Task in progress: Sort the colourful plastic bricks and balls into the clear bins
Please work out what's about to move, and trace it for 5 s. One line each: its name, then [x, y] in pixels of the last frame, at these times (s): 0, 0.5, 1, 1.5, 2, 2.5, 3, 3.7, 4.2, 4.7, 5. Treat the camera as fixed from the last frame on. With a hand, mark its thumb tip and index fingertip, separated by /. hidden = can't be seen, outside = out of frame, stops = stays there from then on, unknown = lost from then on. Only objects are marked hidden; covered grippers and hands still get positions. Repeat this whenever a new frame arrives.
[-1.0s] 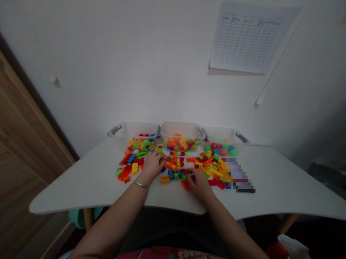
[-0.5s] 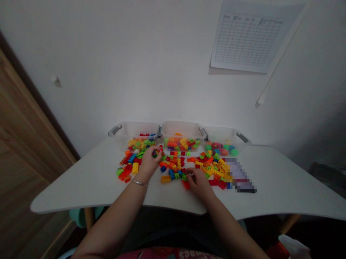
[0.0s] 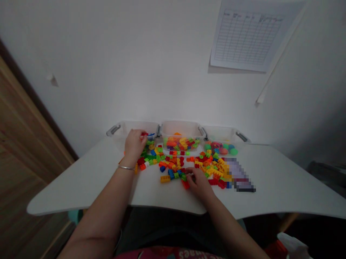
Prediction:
small lime green brick: hidden hidden hidden hidden hidden hidden hidden hidden [190, 177] [191, 174] [191, 169]
left hand: [145, 136]/[146, 134] [150, 139]/[151, 136] [167, 157]/[173, 155] [167, 163]/[173, 162] [165, 160]/[169, 160] [163, 134]/[168, 132] [175, 136]/[175, 137] [172, 154]/[175, 150] [168, 159]/[171, 160] stops
right hand: [188, 176]/[185, 171] [188, 176]/[185, 171] [188, 176]/[185, 171] [188, 176]/[185, 171] [189, 177]/[186, 171] [190, 176]/[186, 170] [190, 175]/[187, 170] [190, 175]/[187, 170] [186, 178]/[184, 171] [187, 175]/[186, 168] [190, 171]/[189, 164]

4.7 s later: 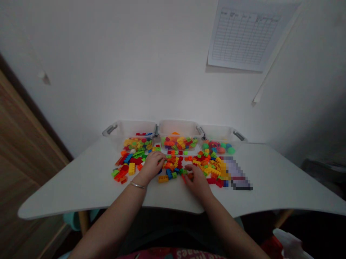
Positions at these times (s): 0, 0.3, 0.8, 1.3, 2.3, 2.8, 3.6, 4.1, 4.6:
small lime green brick: [190, 173] [190, 169] [200, 137] hidden hidden hidden hidden hidden hidden
long orange-red brick: [185, 178] [185, 178] [185, 178] [185, 178] [185, 178] [184, 176] [186, 170] [196, 143] [195, 142]
right hand: [186, 175]/[184, 167] [189, 171]/[188, 164] [198, 137]/[197, 133] [193, 131]/[191, 131] [200, 137]/[195, 137] [185, 180]/[182, 169] [185, 170]/[186, 170] [196, 146]/[193, 141] [191, 135]/[189, 138]

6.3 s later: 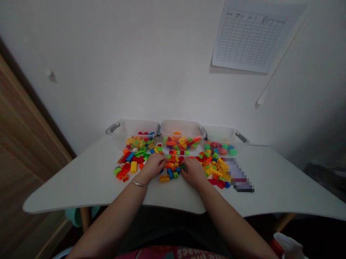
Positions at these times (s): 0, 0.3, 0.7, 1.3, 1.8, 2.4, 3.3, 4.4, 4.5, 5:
small green brick: [183, 167] [187, 166] [194, 156] hidden hidden hidden hidden hidden hidden hidden
small red brick: hidden hidden [181, 164] [181, 164] [181, 164] [181, 164] [182, 164] [196, 150] [200, 141] hidden
right hand: [183, 169]/[182, 165] [185, 167]/[184, 164] [191, 156]/[191, 153] [193, 131]/[189, 130] [192, 134]/[189, 138] [189, 144]/[184, 144] [184, 166]/[178, 163] [194, 150]/[189, 146] [198, 142]/[193, 136] [195, 135]/[189, 133]

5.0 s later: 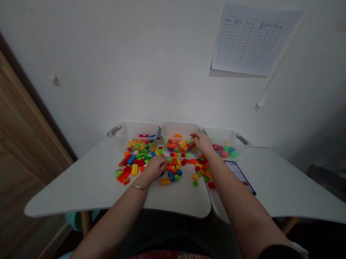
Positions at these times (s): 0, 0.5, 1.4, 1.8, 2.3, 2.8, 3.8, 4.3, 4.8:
dark red brick: [184, 162] [184, 162] [182, 164] [182, 164] [183, 165] [195, 147] [195, 142] hidden hidden
right hand: [195, 138]/[189, 136] [191, 143]/[185, 141] [184, 166]/[180, 162] [184, 166]/[180, 161] [183, 167]/[180, 163] [194, 150]/[190, 144] [196, 144]/[193, 134] [188, 162]/[182, 157] [188, 166]/[185, 161]

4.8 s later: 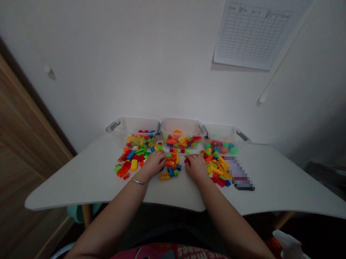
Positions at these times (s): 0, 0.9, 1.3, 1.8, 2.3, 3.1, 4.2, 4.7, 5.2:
red brick: [188, 161] [186, 157] [201, 131] hidden hidden hidden hidden hidden hidden
right hand: [187, 161]/[185, 157] [185, 159]/[182, 154] [198, 133]/[195, 129] [188, 133]/[183, 132] [185, 135]/[182, 133] [181, 161]/[176, 156] [184, 163]/[180, 159] [184, 164]/[180, 159] [196, 144]/[195, 139]

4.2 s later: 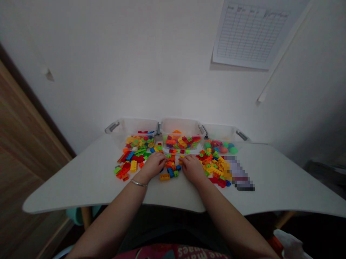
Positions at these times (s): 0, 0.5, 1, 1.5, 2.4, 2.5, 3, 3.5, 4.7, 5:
little red brick: hidden hidden [197, 144] [189, 132] hidden hidden hidden hidden hidden hidden
right hand: [183, 164]/[179, 160] [183, 164]/[179, 160] [195, 144]/[194, 140] [188, 131]/[184, 128] [189, 132]/[185, 130] [191, 132]/[186, 130] [177, 161]/[170, 157] [175, 163]/[171, 157] [175, 164]/[176, 161] [180, 160]/[177, 158]

